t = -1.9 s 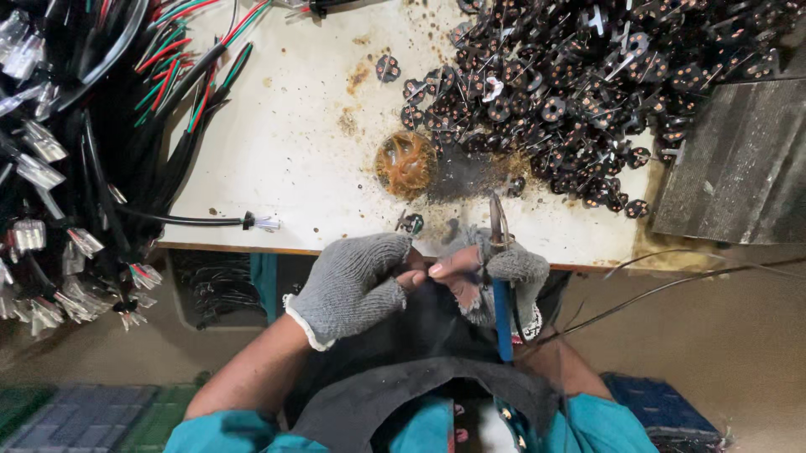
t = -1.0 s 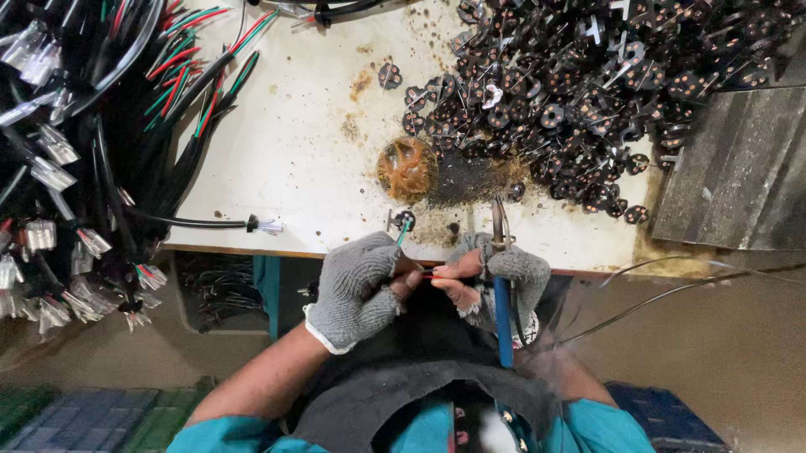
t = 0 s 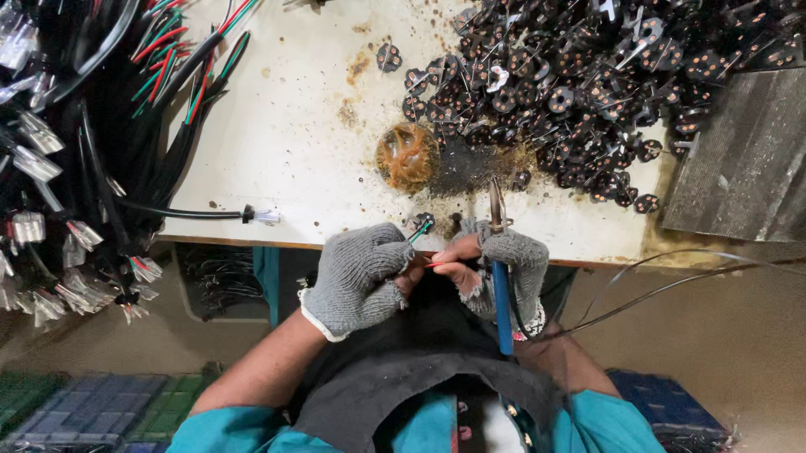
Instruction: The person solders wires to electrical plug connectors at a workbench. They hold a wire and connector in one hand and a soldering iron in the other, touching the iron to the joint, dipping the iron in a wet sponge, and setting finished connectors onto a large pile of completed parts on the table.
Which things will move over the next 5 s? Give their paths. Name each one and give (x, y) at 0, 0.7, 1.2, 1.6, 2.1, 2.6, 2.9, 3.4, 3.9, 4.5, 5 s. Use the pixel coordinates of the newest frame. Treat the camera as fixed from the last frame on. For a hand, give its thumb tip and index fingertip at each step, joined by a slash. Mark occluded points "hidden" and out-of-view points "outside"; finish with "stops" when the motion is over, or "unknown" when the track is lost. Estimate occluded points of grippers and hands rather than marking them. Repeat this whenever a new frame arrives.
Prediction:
blue-handled soldering iron: (500, 271) (518, 266) (497, 260) (493, 258) (494, 266) (473, 257) (470, 260) (466, 261) (486, 301) (469, 301) (471, 301)
black cable with round connector attached: (411, 252) (322, 194) (345, 157) (344, 157) (427, 263) (414, 232) (414, 231) stops
left hand: (413, 282)/(412, 270) (369, 213)/(355, 219) (374, 180)/(360, 179) (372, 181)/(359, 181) (426, 305)/(416, 289) (408, 254)/(400, 237) (409, 254)/(402, 235) (413, 236)/(408, 227) stops
right hand: (437, 258)/(453, 254) (461, 250)/(465, 245) (446, 238)/(464, 242) (445, 236)/(450, 230) (440, 258)/(447, 243) (431, 241)/(442, 233) (435, 242)/(440, 239) (429, 251)/(437, 234) (458, 285)/(454, 268) (456, 294)/(449, 278) (454, 293)/(449, 274)

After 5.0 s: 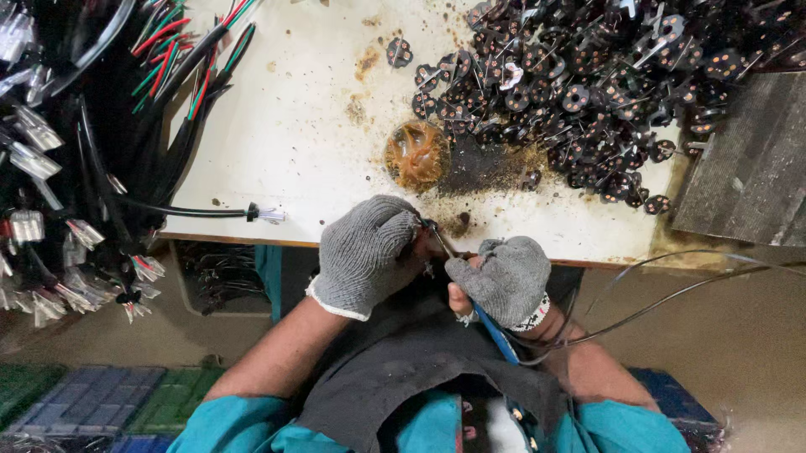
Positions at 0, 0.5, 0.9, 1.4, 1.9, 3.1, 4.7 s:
blue-handled soldering iron: (475, 299) (488, 301) (480, 304) (482, 302) (491, 304) (500, 261) (527, 260)
left hand: (423, 235)/(414, 228) (425, 240)/(414, 226) (426, 236)/(414, 228) (426, 232)/(415, 227) (423, 240)/(417, 226) (422, 236)/(414, 227) (452, 95)/outside
right hand: (457, 292)/(453, 272) (472, 283)/(463, 266) (459, 282)/(470, 278) (464, 286)/(454, 271) (468, 291)/(460, 273) (464, 242)/(468, 231) (475, 234)/(493, 220)

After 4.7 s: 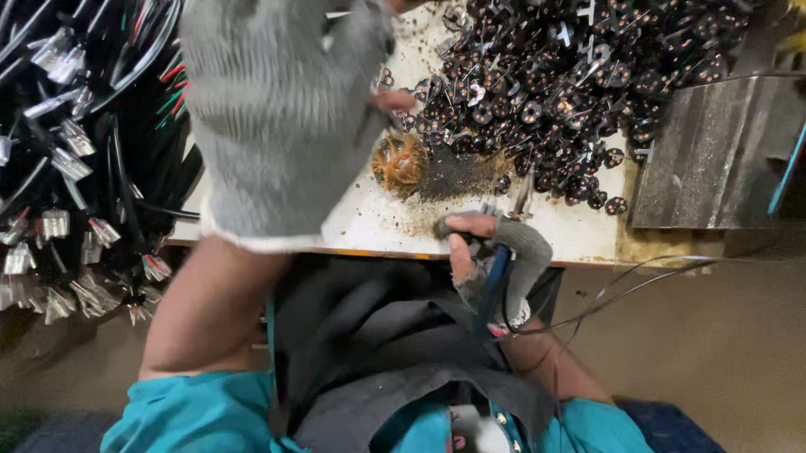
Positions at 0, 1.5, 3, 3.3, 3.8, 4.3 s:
blue-handled soldering iron: (501, 255) (469, 259) (478, 267) (524, 272) (511, 281) (495, 280)
black cable with red and green wires: (176, 214) (176, 214) (344, 266) (385, 290) (421, 269) (419, 270)
round black plug connector: (502, 184) (427, 253) (414, 231) stops
left hand: (416, 96)/outside (412, 272)/(413, 257) (350, 316)/(341, 321) (357, 328)/(346, 323) (417, 286)/(421, 263) (414, 283)/(410, 271)
right hand: (454, 235)/(468, 221) (444, 244)/(432, 228) (420, 263)/(451, 247) (456, 268)/(459, 260) (442, 273)/(445, 265) (438, 275)/(450, 264)

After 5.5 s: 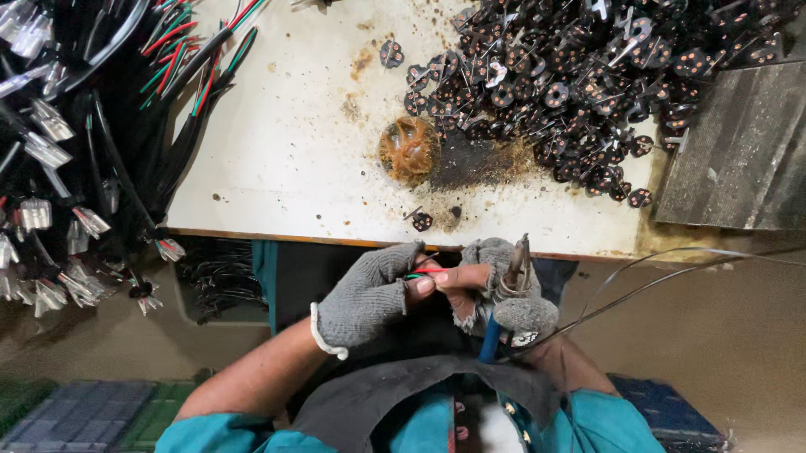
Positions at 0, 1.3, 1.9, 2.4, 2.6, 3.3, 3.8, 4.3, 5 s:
blue-handled soldering iron: (506, 302) (500, 253) (498, 269) (477, 245) (469, 245) (493, 280) (492, 290) (486, 291) (475, 296)
black cable with red and green wires: (411, 276) (418, 265) (405, 262) (347, 177) (348, 176) (399, 235) (397, 232) (404, 232) (405, 231)
left hand: (429, 285)/(440, 276) (420, 273)/(419, 260) (404, 262)/(396, 256) (375, 186)/(359, 182) (381, 180)/(363, 180) (402, 248)/(407, 237) (405, 247)/(407, 234) (410, 246)/(406, 227) (412, 240)/(406, 231)
right hand: (443, 282)/(442, 274) (443, 270)/(465, 241) (445, 250)/(454, 249) (431, 232)/(456, 227) (429, 230)/(438, 219) (460, 274)/(469, 239) (466, 271)/(463, 256) (460, 276)/(456, 257) (451, 282)/(447, 273)

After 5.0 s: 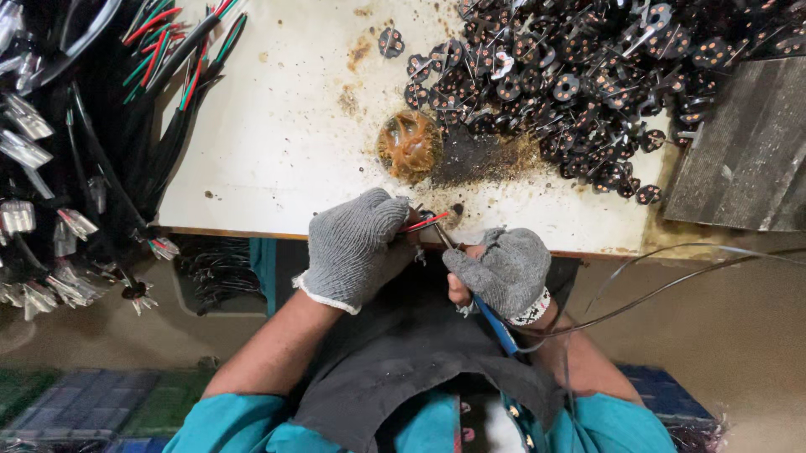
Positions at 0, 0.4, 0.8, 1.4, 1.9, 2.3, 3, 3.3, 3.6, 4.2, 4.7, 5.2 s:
blue-handled soldering iron: (476, 292) (487, 291) (491, 292) (479, 297) (504, 291) (492, 242) (514, 230) (510, 234) (496, 243) (498, 250) (496, 248) (497, 255)
black cable with red and green wires: (405, 228) (408, 228) (407, 229) (409, 230) (410, 230) (410, 230) (415, 234) (419, 250) (415, 245) stops
left hand: (412, 236)/(406, 227) (415, 233)/(407, 228) (413, 239)/(405, 226) (416, 242)/(406, 227) (417, 239)/(404, 227) (421, 239)/(405, 226) (425, 244)/(409, 226) (417, 258)/(414, 244) (418, 253)/(417, 249) (408, 264)/(410, 254) (412, 258)/(414, 248) (412, 265)/(412, 252)
right hand: (452, 277)/(448, 268) (461, 276)/(459, 258) (465, 279)/(459, 262) (454, 282)/(448, 268) (484, 259)/(494, 254) (454, 239)/(464, 215) (447, 226)/(453, 226) (444, 239)/(457, 235) (433, 252)/(463, 225) (435, 247)/(457, 245) (429, 248)/(445, 238) (439, 255)/(484, 235)

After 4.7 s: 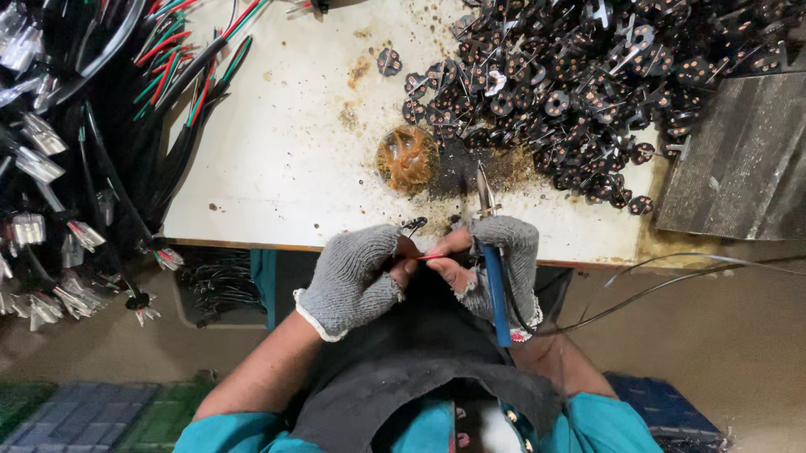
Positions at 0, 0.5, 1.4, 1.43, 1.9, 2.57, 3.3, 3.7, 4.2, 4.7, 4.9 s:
blue-handled soldering iron: (492, 258) (493, 265) (508, 252) (505, 250) (505, 257) (495, 270) (462, 255) (462, 256) (461, 255) (477, 294) (475, 296)
black cable with red and green wires: (408, 257) (410, 259) (337, 184) (337, 181) (342, 174) (378, 271) (397, 239) (399, 236) (406, 233) stops
round black plug connector: (417, 223) (422, 229) (344, 137) (345, 134) (352, 130) (416, 244) (415, 229) stops
left hand: (411, 268)/(412, 259) (411, 276)/(410, 263) (366, 192)/(349, 191) (367, 189)/(350, 189) (376, 179)/(359, 180) (393, 296)/(388, 291) (402, 259)/(394, 239) (405, 247)/(399, 233) (408, 236)/(401, 231) stops
right hand: (427, 258)/(442, 248) (437, 265)/(481, 246) (458, 234)/(503, 219) (456, 235)/(498, 220) (453, 237)/(487, 228) (431, 274)/(441, 236) (425, 241)/(435, 234) (430, 240)/(433, 230) (430, 241)/(428, 229) (451, 281)/(451, 262) (448, 283)/(445, 265)

